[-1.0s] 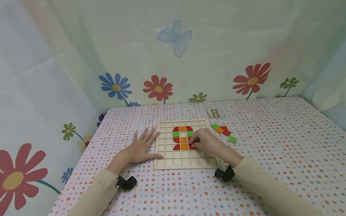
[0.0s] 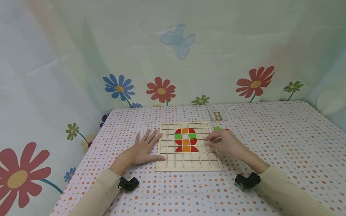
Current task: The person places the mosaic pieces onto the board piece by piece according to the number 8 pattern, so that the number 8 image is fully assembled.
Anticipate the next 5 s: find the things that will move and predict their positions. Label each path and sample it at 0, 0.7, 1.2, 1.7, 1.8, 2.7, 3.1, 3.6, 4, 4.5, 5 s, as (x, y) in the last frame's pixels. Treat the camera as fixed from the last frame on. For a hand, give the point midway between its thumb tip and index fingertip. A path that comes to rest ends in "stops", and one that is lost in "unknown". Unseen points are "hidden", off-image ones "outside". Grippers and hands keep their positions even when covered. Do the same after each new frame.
green square tile: (235, 142) (235, 141) (235, 142) (228, 142) (222, 141) (181, 154) (180, 154) stops
right hand: (214, 143) (242, 142) (242, 143) (234, 142) (228, 141) (186, 151) (186, 152) (185, 153) stops

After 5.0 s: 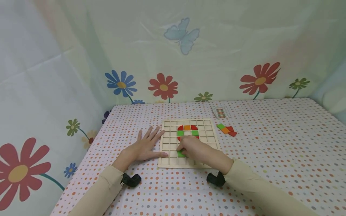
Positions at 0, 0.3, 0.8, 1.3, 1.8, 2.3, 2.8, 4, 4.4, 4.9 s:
green square tile: (221, 127) (221, 127) (221, 127) (221, 127) (219, 126) (220, 126) (207, 135) (198, 153) stops
right hand: (186, 153) (187, 154) (198, 148) (223, 127) (225, 126) (225, 126) (213, 135) (203, 152) stops

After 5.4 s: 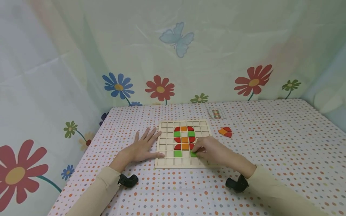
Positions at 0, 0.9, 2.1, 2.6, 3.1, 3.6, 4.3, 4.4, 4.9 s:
orange square tile: hidden (222, 131) (222, 132) (194, 145) (186, 160) stops
right hand: (201, 154) (229, 131) (229, 133) (202, 146) (192, 159) (191, 160) (191, 161) (192, 161) (209, 149)

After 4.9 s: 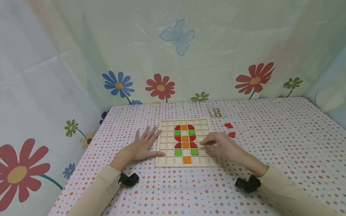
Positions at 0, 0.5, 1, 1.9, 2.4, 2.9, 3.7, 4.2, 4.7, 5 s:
red quarter-circle tile: (232, 134) (232, 135) (232, 134) (218, 143) (204, 154) (195, 159) stops
right hand: (210, 148) (238, 137) (239, 136) (223, 147) (208, 157) (199, 157) (201, 158) (201, 156) (229, 128) (235, 126)

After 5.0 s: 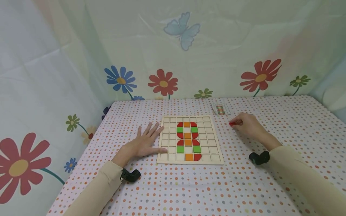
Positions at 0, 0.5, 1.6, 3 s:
red quarter-circle tile: (232, 124) (234, 123) (187, 149) (180, 157)
right hand: (239, 125) (240, 126) (194, 150) (185, 156)

